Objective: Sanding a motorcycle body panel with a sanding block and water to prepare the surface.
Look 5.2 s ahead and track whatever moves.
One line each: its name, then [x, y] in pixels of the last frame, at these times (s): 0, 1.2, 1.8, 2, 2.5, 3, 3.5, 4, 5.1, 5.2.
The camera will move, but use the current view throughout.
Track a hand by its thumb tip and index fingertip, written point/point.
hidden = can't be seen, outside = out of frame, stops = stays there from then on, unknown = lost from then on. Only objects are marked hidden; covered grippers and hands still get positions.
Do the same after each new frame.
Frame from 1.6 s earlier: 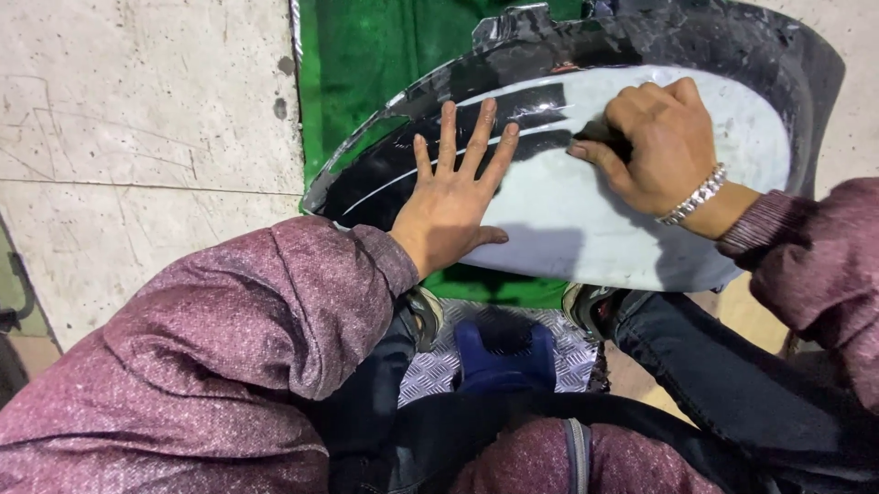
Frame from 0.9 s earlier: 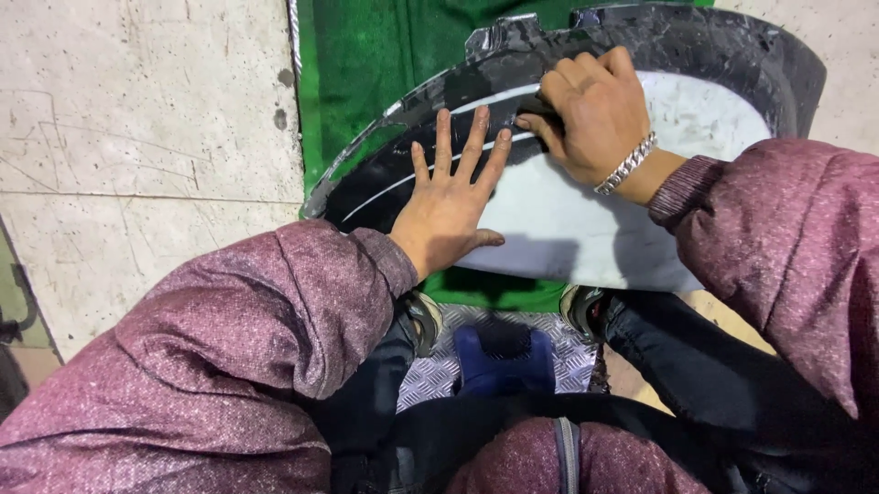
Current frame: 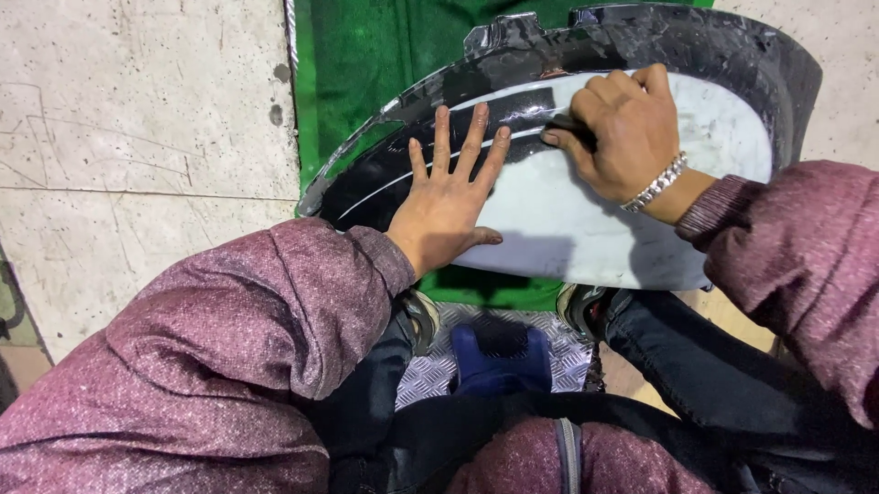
small dark sandpaper block: [570, 126] [565, 123] [595, 143] [596, 143] [554, 116] [596, 144] [562, 122] [579, 132] [579, 126] [564, 120]
right hand: [541, 130]/[584, 125] [537, 126]/[582, 117] [567, 152]/[607, 151] [574, 156]/[611, 144] [531, 116]/[573, 116] [570, 151]/[616, 151] [540, 124]/[581, 122] [557, 136]/[597, 133] [560, 143]/[593, 124] [546, 136]/[577, 117]

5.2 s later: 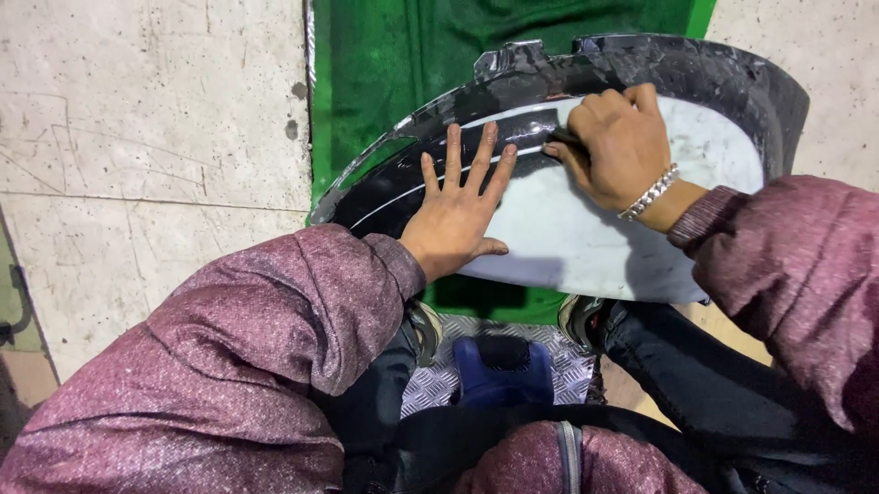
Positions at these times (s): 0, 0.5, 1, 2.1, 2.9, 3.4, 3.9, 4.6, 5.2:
black and white motorcycle body panel: [586, 182] [583, 182] [586, 181] [583, 180] [586, 180] [584, 180] [579, 196] [666, 224] [708, 173]
small dark sandpaper block: [566, 139] [571, 137] [587, 153] [596, 141] [583, 132] [573, 135] [613, 181] [572, 182] [577, 158]
left hand: [504, 252]/[515, 148] [506, 258]/[512, 148] [504, 253]/[515, 148] [509, 256]/[513, 147] [510, 256]/[513, 146] [507, 255]/[514, 147] [523, 225]/[513, 146] [589, 195]/[583, 179] [597, 147]/[595, 143]
right hand: [550, 153]/[579, 135] [550, 142]/[588, 143] [567, 168]/[597, 154] [564, 156]/[608, 146] [550, 153]/[600, 139] [540, 146]/[586, 146] [608, 189]/[628, 191] [653, 213]/[689, 182] [653, 185]/[675, 140]

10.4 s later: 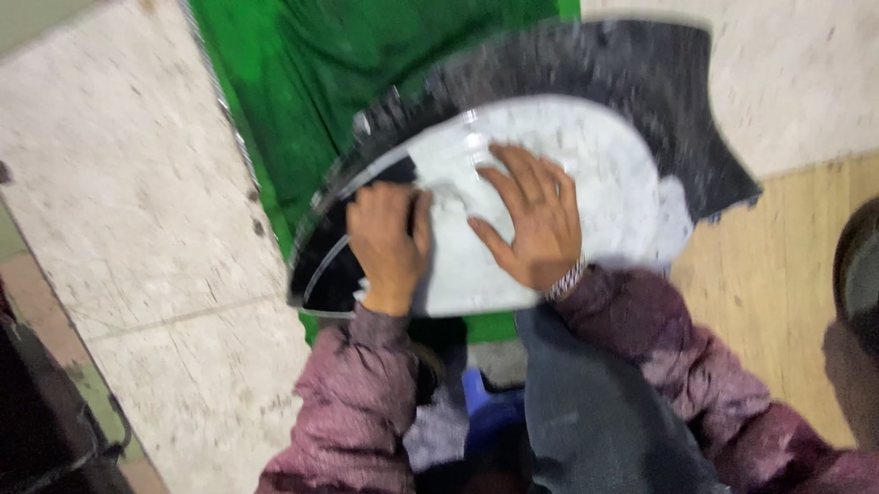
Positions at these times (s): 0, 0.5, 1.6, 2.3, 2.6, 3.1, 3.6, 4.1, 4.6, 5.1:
black and white motorcycle body panel: [519, 185] [504, 207] [499, 206] [515, 197] stops

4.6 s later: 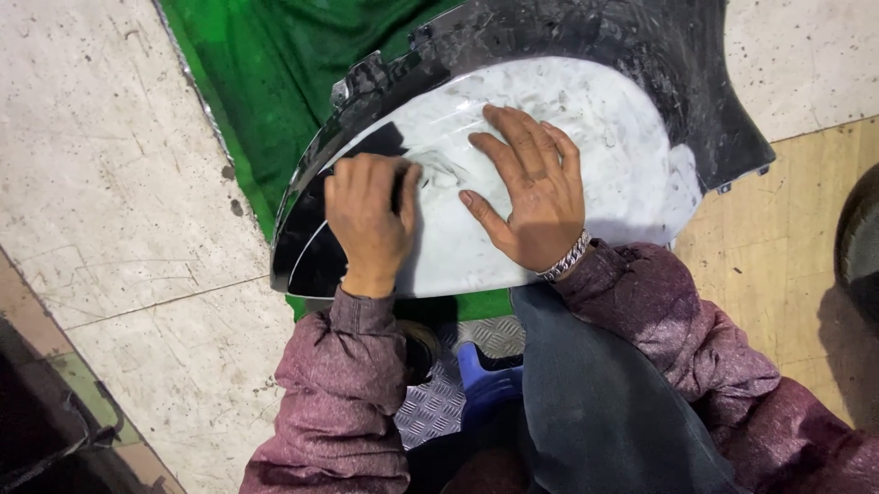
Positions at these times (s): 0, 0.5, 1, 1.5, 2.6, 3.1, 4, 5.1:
small dark sandpaper block: [398, 188] [399, 189] [383, 183] [389, 186] [383, 190] [396, 191] [384, 187] [371, 169]
left hand: [416, 163]/[405, 170] [420, 165]/[407, 171] [402, 157]/[391, 167] [406, 160]/[398, 169] [401, 165]/[392, 173] [415, 167]/[403, 171] [387, 172]/[384, 165] [403, 157]/[369, 144]

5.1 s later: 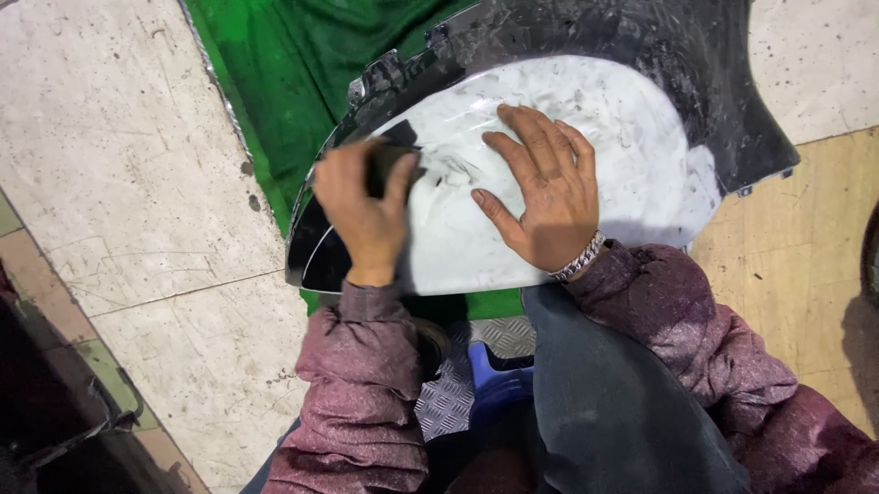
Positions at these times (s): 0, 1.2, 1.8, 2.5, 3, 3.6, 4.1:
black and white motorcycle body panel: [529, 158] [505, 161] [463, 240] [443, 210] [398, 241] [404, 247] [419, 240]
small dark sandpaper block: [383, 167] [434, 166] [417, 223] [431, 200] [422, 183] [419, 213] [430, 180]
left hand: [415, 155]/[382, 142] [473, 212]/[442, 170] [467, 266]/[434, 222] [365, 263]/[350, 209] [368, 322]/[358, 253] [366, 326]/[353, 261] [383, 303]/[368, 241]
right hand: [469, 188]/[484, 136] [462, 184]/[476, 136] [452, 233]/[447, 189] [465, 269]/[431, 201] [444, 275]/[414, 210] [462, 281]/[412, 226] [457, 251]/[424, 180]

